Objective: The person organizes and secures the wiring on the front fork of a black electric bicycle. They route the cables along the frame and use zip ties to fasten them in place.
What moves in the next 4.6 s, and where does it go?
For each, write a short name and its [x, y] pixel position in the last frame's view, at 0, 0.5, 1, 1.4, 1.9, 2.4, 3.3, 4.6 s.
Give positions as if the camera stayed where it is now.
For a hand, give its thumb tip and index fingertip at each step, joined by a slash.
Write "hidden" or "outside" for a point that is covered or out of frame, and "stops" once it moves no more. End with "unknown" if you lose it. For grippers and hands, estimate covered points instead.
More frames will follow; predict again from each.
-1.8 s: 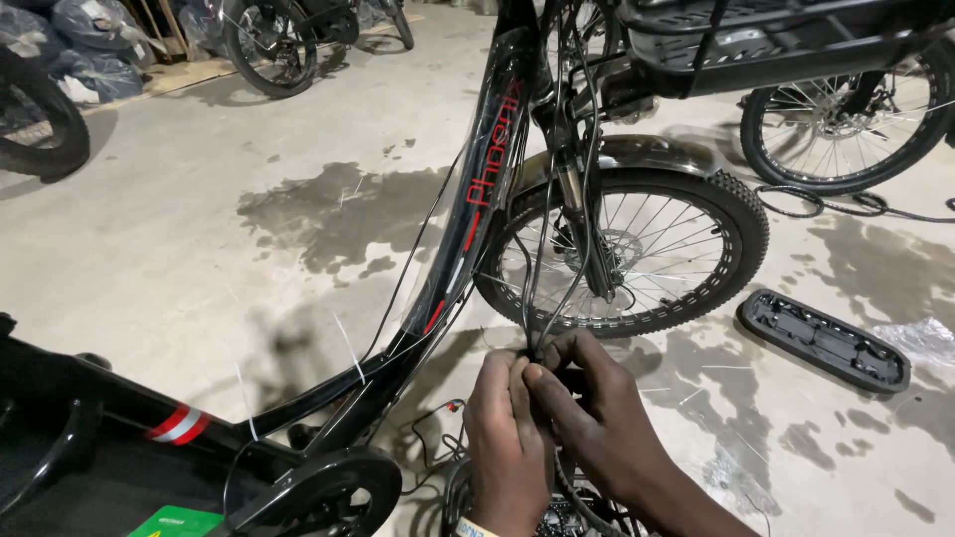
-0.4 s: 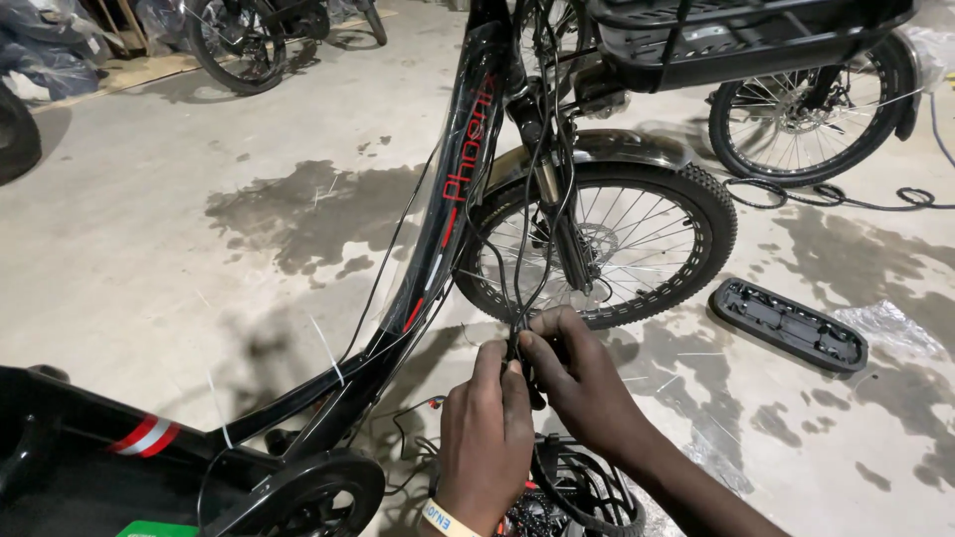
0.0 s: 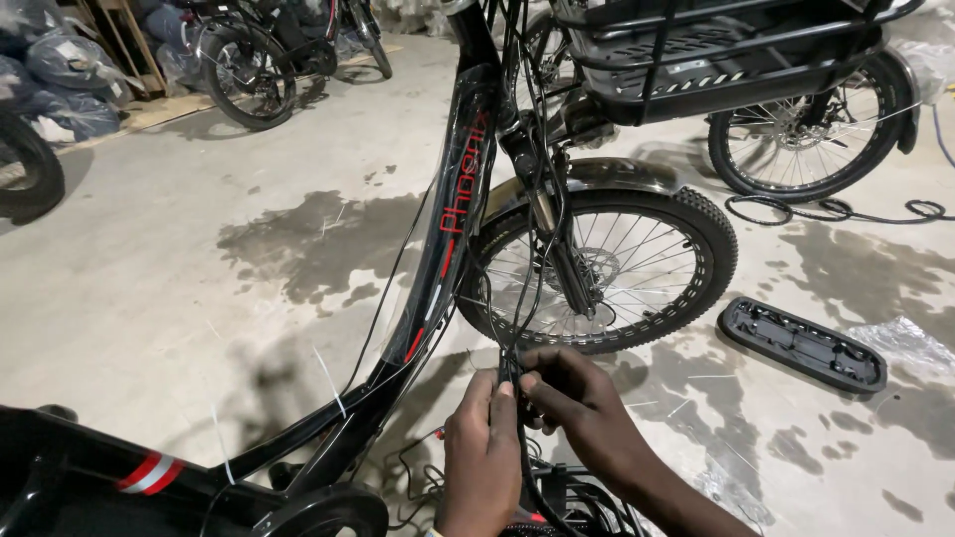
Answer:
left hand: [503, 398]/[526, 390] [507, 401]/[523, 416] [509, 396]/[519, 413] [490, 371]/[514, 352] [505, 381]/[533, 381] [510, 376]/[510, 361] [503, 394]/[516, 380] [511, 391]/[516, 379]
right hand: [526, 385]/[520, 369] [524, 402]/[529, 384] [527, 391]/[526, 375] [517, 406]/[504, 383] [524, 391]/[511, 385] [545, 421]/[522, 357] [544, 380]/[544, 389] [533, 405]/[521, 379]

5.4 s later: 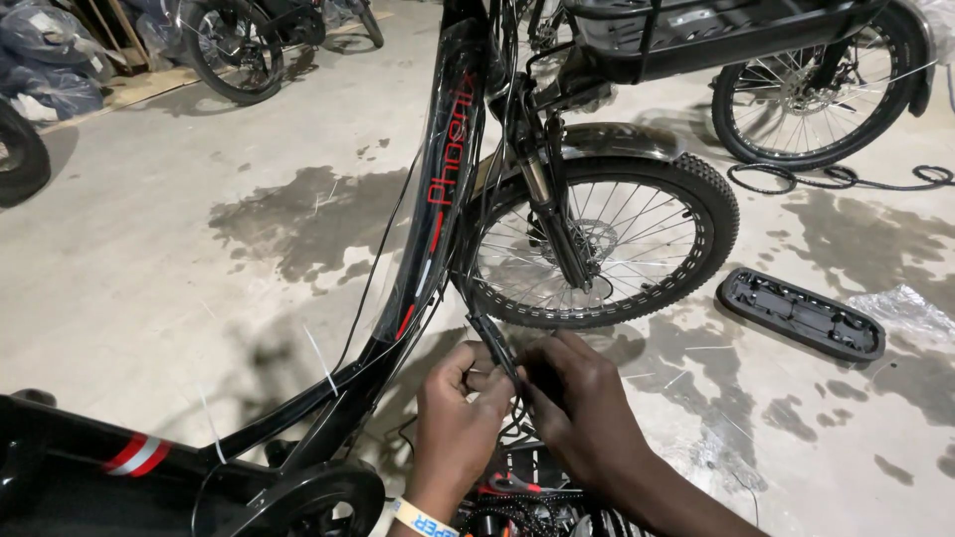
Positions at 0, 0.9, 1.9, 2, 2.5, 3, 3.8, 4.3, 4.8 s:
black cable bundle with spiral wrap: [500, 355] [491, 353] [471, 361] [473, 363] [473, 365] [470, 373] [471, 358] [471, 349] [503, 349]
left hand: [507, 378]/[510, 372] [493, 381]/[500, 387] [469, 378]/[492, 390] [468, 385]/[482, 402] [470, 374]/[503, 373] [473, 398]/[502, 371] [481, 386]/[502, 368] [468, 365]/[473, 390] [497, 371]/[505, 384]
right hand: [529, 388]/[515, 347] [521, 377]/[524, 377] [501, 403]/[506, 385] [501, 398]/[506, 385] [503, 406]/[507, 403] [501, 399]/[509, 395] [489, 392]/[499, 377] [494, 374]/[496, 363] [525, 386]/[519, 365]

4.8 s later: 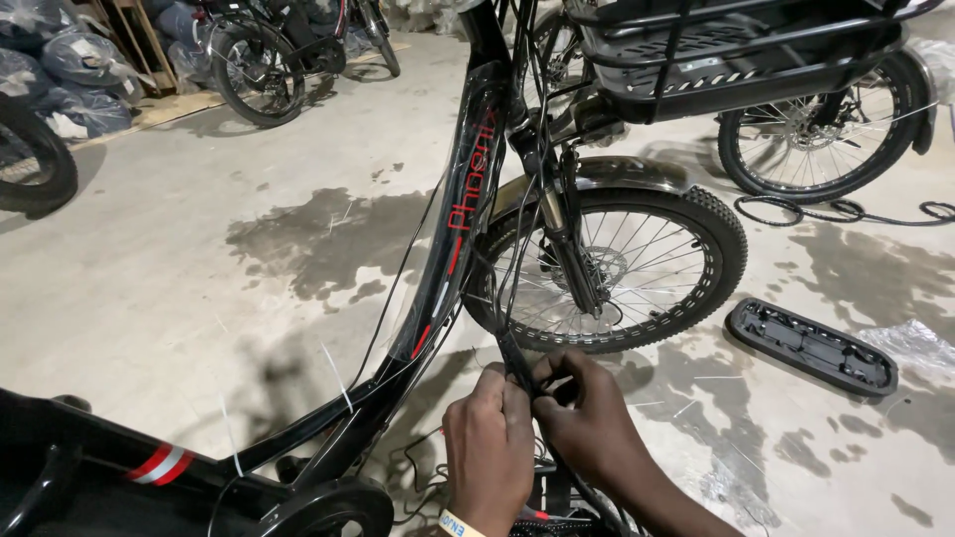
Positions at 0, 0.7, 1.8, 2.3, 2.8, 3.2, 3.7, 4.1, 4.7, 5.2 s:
black cable bundle with spiral wrap: [519, 368] [499, 376] [492, 384] [493, 381] [507, 378] [506, 369] [508, 365] [516, 359] [519, 358] [521, 343]
left hand: [513, 389]/[521, 402] [493, 383]/[508, 382] [493, 408]/[516, 384] [492, 404]/[515, 392] [497, 385]/[523, 378] [489, 373]/[510, 383] [504, 379]/[521, 395] [525, 389]/[520, 411] [516, 388]/[532, 383] [525, 433]/[492, 346]
right hand: [540, 405]/[535, 385] [532, 410]/[534, 388] [531, 421]/[524, 392] [516, 429]/[518, 399] [531, 399]/[524, 397] [525, 416]/[523, 395] [527, 391]/[536, 380] [536, 377]/[533, 381] [531, 387]/[535, 381] [534, 369]/[539, 372]

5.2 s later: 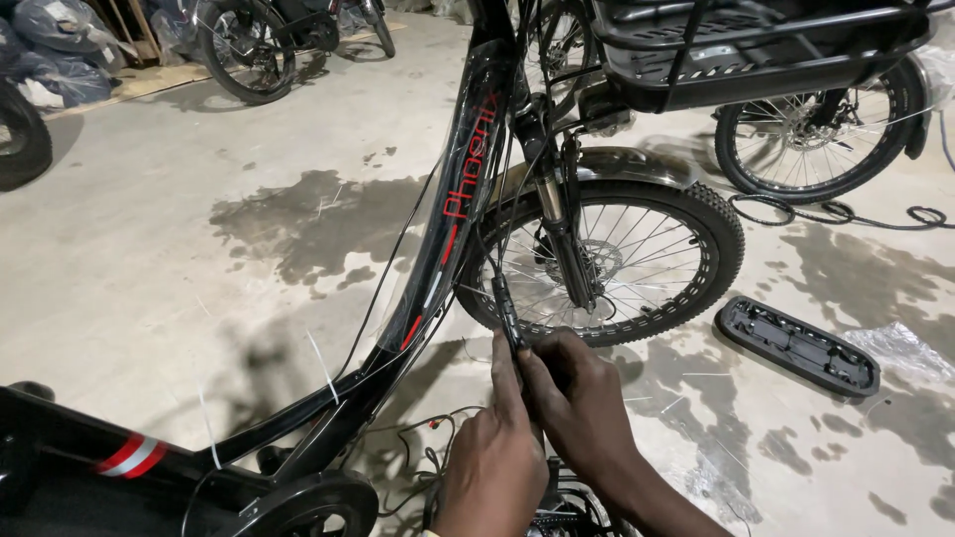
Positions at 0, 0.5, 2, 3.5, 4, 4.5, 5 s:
black cable bundle with spiral wrap: [515, 334] [530, 324] [543, 275] [508, 234] [504, 235] [504, 242] [497, 240]
left hand: [517, 425]/[485, 337] [532, 429]/[509, 345] [534, 444]/[543, 434] [490, 228]/[504, 235] [495, 244]/[497, 238] [491, 255]/[492, 249] [491, 268]/[486, 256]
right hand: [528, 361]/[532, 364] [537, 324]/[537, 350] [555, 248]/[542, 264] [521, 236]/[519, 252] [513, 231]/[520, 244] [510, 239]/[517, 248] [506, 237]/[513, 249]

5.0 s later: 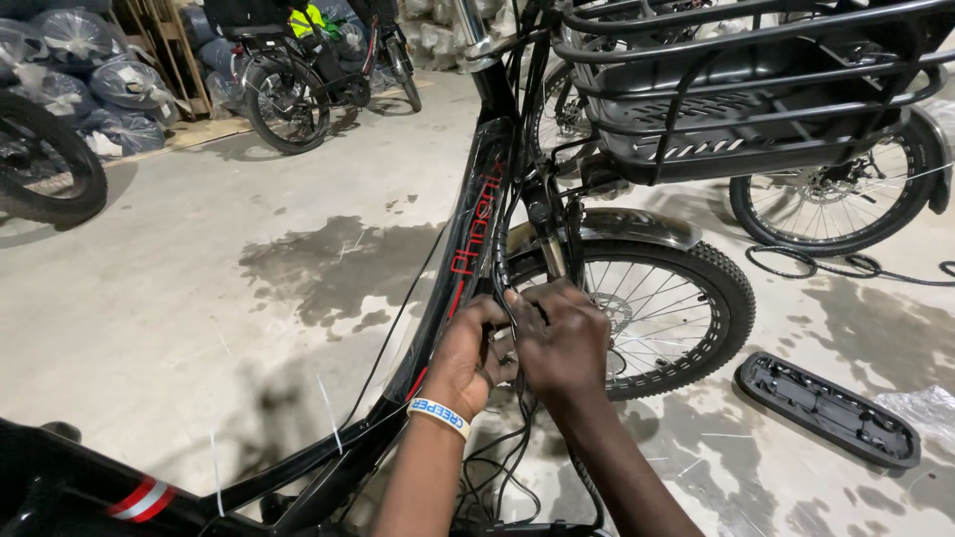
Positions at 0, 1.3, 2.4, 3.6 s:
black cable bundle with spiral wrap: [506, 295] [514, 303] [529, 291] [531, 282]
left hand: [501, 321]/[497, 310] [510, 341]/[531, 324] [519, 319]/[532, 308] [515, 286]/[519, 284]
right hand: [514, 294]/[521, 305] [515, 305]/[524, 310] [526, 301]/[543, 298] [535, 310]/[533, 255]

